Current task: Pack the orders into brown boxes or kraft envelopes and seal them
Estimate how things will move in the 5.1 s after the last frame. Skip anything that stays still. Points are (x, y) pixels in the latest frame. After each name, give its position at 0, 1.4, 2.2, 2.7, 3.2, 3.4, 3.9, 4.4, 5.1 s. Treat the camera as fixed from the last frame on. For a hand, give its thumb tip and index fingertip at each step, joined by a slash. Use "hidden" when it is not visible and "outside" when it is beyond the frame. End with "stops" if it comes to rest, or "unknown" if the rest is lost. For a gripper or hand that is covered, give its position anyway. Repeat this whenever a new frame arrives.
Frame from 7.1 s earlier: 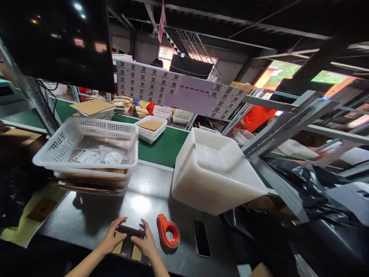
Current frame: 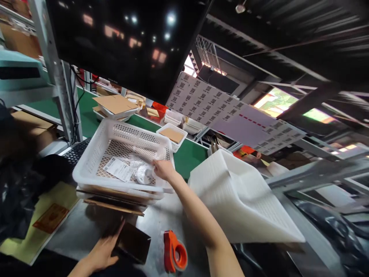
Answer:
clear bubble wrap pouch: (141, 158) hidden outside (175, 245) (176, 227) (181, 225) (191, 238) (184, 255) (182, 253)
round white compact case: (144, 174) (165, 165) (193, 243) (190, 254) (213, 246) outside (199, 274) (188, 261) (183, 253)
right hand: (159, 168)/(156, 165) (156, 173)/(159, 168) (201, 245)/(197, 233) (201, 257)/(191, 242) (225, 243)/(211, 240) (212, 269)/(202, 258) (209, 269)/(205, 239) (195, 254)/(189, 244) (195, 250)/(180, 260)

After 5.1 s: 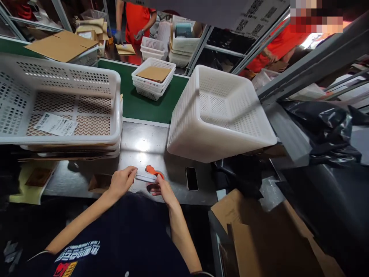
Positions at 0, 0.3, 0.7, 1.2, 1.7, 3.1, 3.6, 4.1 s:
small brown cardboard box: (100, 183) (100, 183) (100, 183) (100, 183) (100, 183) (100, 183) (124, 180) (128, 181)
clear bubble wrap pouch: (144, 177) (143, 175) (142, 168) (150, 175) (139, 171) (99, 179) (126, 179) hidden
round white compact case: (146, 177) (143, 174) (144, 168) (148, 179) (136, 176) hidden hidden hidden
left hand: (136, 172)/(138, 173) (133, 167)/(133, 170) (126, 164)/(128, 166) (148, 178)/(149, 173) unknown
right hand: (155, 173)/(147, 182) (151, 182)/(152, 189) (157, 174)/(152, 176) (164, 164)/(163, 166) (142, 179)/(147, 166) (105, 183)/(104, 183) (134, 178)/(134, 176) (131, 178)/(136, 172)

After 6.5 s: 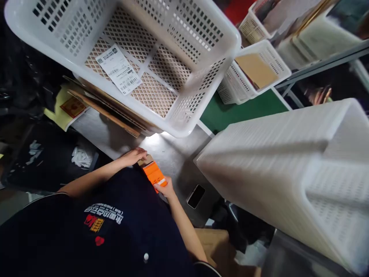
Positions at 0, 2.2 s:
left hand: (146, 151)/(145, 159) (143, 166)/(150, 157)

